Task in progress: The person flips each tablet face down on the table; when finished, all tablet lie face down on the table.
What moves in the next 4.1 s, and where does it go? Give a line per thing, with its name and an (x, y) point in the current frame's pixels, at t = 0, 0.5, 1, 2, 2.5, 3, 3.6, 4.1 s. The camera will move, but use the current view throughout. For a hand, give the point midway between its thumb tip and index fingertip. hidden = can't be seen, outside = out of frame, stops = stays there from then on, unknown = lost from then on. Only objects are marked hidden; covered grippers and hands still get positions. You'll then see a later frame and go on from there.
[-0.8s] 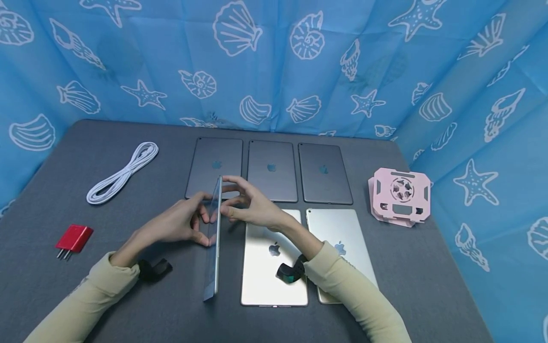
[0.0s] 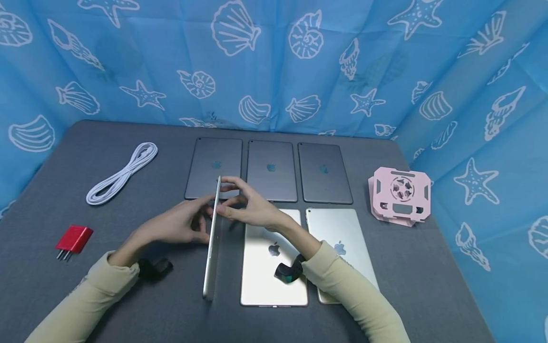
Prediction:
light gold tablet with white front: (212, 239) (205, 240) (200, 239) (187, 242) (192, 246) (196, 248) (199, 249) (203, 252)
left hand: (221, 213) (215, 192) (209, 194) (179, 202) (182, 211) (186, 217) (189, 220) (194, 221)
right hand: (224, 192) (220, 200) (223, 210) (218, 216) (225, 218) (229, 219) (231, 220) (235, 221)

